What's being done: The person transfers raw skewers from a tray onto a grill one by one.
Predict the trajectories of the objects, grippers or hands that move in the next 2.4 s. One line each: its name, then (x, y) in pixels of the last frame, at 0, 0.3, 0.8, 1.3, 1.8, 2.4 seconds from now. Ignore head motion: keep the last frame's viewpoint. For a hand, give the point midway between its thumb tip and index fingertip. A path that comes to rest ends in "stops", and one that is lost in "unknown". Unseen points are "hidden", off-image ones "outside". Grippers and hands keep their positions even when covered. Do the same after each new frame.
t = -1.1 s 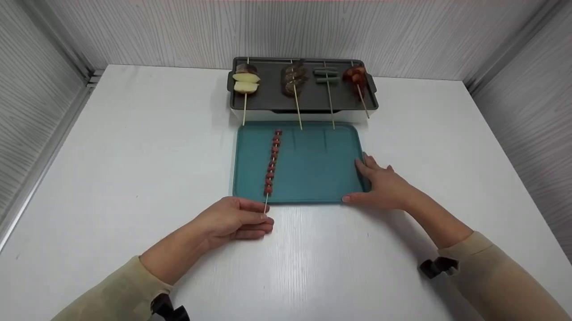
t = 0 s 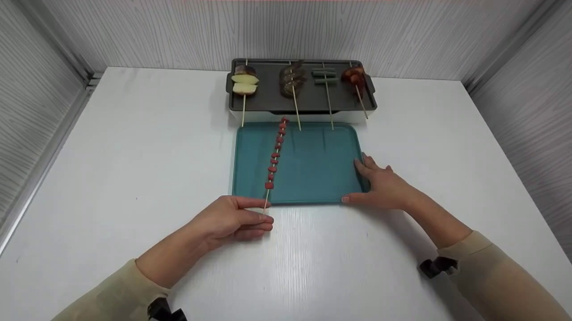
skewer of small red meat pieces: (274, 163) (273, 155) (270, 121) (273, 98) (269, 90) hidden
left hand: (264, 207) (264, 202) (266, 171) (272, 138) (272, 120) unknown

